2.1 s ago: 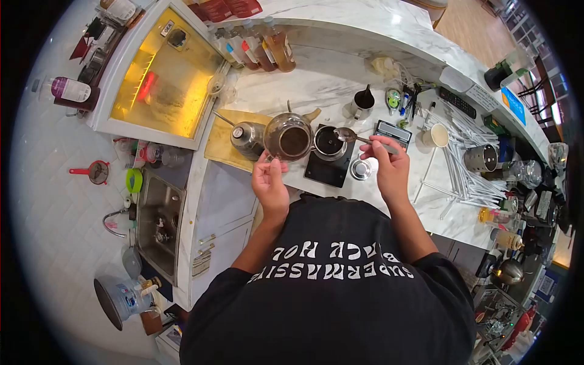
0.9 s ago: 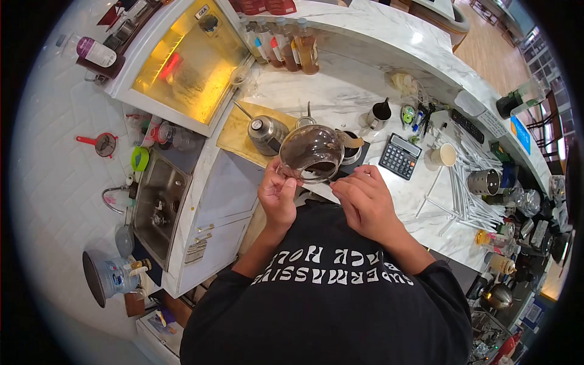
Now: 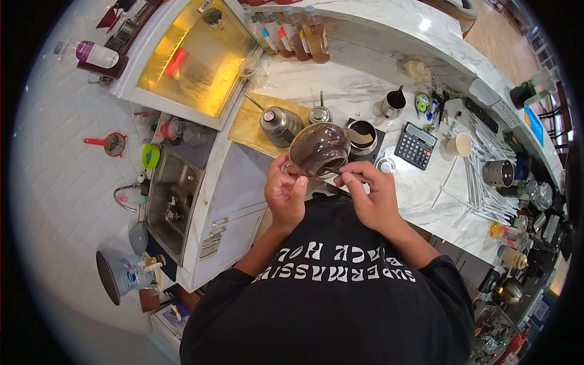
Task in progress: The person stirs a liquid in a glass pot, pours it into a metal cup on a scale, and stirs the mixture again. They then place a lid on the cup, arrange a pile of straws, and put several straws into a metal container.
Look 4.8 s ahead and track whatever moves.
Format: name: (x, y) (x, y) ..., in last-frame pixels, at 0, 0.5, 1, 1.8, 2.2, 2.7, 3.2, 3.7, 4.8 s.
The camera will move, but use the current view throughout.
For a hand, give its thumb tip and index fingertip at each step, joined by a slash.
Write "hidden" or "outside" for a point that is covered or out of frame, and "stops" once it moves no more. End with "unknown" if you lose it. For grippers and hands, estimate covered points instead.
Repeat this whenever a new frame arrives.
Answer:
glass pot with spout: (319, 150) (325, 114) (336, 95) (346, 113) (342, 103) (367, 74) (365, 86) stops
metal scooping spoon: (341, 173) (352, 133) (392, 136) (367, 135) (363, 108) (377, 62) (375, 75) stops
metal stirring spoon: (400, 90) (400, 90) (400, 90) (400, 90) (400, 90) (400, 90) (400, 90) (403, 89) (373, 137)
left hand: (300, 176)/(296, 183) (310, 137)/(304, 145) (317, 112)/(313, 120) (318, 121)/(317, 130) (318, 112)/(318, 120) (350, 70)/(351, 78) (353, 83)/(353, 92) (357, 88)/(354, 95) (343, 140)/(341, 137)
right hand: (343, 178)/(342, 171) (364, 130)/(359, 128) (403, 142)/(399, 137) (372, 140)/(373, 133) (358, 132)/(377, 114) (424, 123)/(430, 118) (410, 91)/(411, 91) (404, 91)/(406, 88) (377, 146)/(378, 143)

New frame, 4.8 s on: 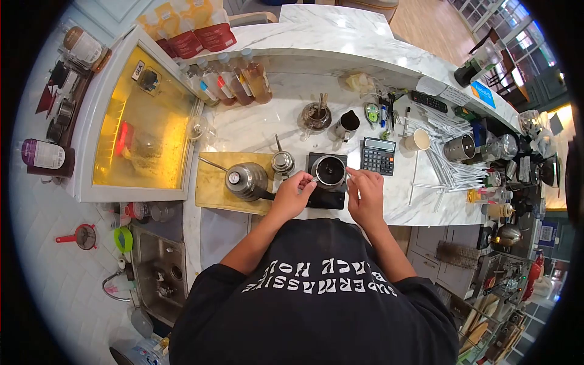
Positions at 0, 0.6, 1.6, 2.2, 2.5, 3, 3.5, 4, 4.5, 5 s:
right hand: (350, 180)/(351, 178) (345, 184)/(343, 181) (345, 185)/(343, 182) (361, 170)/(358, 171) (359, 176)/(359, 180) (367, 171)/(368, 177) (361, 181)/(362, 180) (351, 177)/(351, 175) (347, 186)/(346, 184) (353, 180)/(352, 177)

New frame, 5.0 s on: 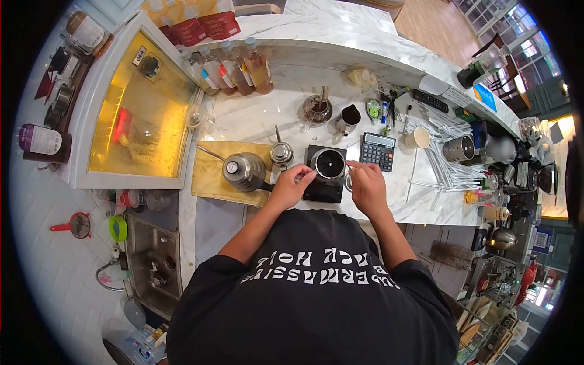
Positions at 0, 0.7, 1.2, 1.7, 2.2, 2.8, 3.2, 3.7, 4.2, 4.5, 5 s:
metal stirring spoon: (345, 164) (345, 168) (342, 168) (341, 165) (342, 168) (334, 163) (336, 166) (341, 167) (335, 164) (333, 165) (344, 164)
right hand: (352, 173)/(352, 171) (352, 177)/(351, 176) (352, 179)/(350, 178) (350, 179)/(348, 174) (353, 181)/(349, 176) (336, 167)/(336, 158) (343, 174)/(338, 166) (347, 175)/(343, 165) (341, 172)/(337, 163) (342, 171)/(337, 162) (348, 169)/(347, 161)

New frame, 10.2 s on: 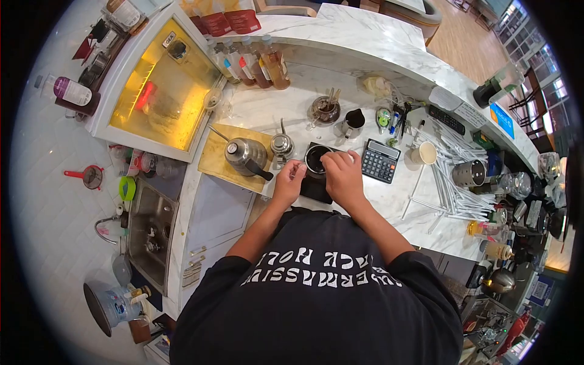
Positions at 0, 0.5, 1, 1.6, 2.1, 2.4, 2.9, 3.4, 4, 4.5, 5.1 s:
right hand: (328, 167)/(323, 158) (334, 167)/(329, 159) (331, 169)/(326, 159) (332, 170)/(328, 161) (336, 163)/(332, 154) (332, 166)/(328, 156) (334, 168)/(331, 157) (330, 166)/(326, 159) (338, 167)/(335, 158) (332, 171)/(328, 161) (338, 167)/(337, 157)

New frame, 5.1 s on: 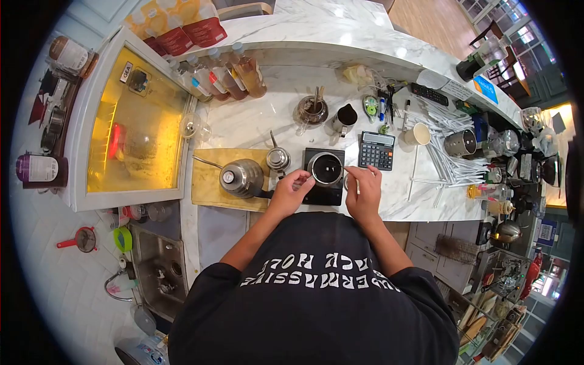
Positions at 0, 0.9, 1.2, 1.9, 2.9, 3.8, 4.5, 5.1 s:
metal stirring spoon: (345, 168) (361, 115) (350, 116) (349, 105) stops
round metal lid: hidden (356, 177) (356, 177) (354, 185) (355, 213) (327, 167) stops
left hand: (313, 179)/(310, 176) (308, 162)/(306, 157) (311, 161)/(310, 154) (306, 175)/(302, 166) (302, 202)/(296, 189) (307, 182)/(305, 174) (300, 184)/(298, 177) (323, 202)/(322, 197)
right hand: (350, 174)/(348, 167) (369, 112)/(368, 109) (351, 115)/(353, 111) (350, 189)/(353, 177) (356, 219)/(359, 207) (327, 182)/(327, 162) (335, 185)/(342, 159) (372, 203)/(382, 187)

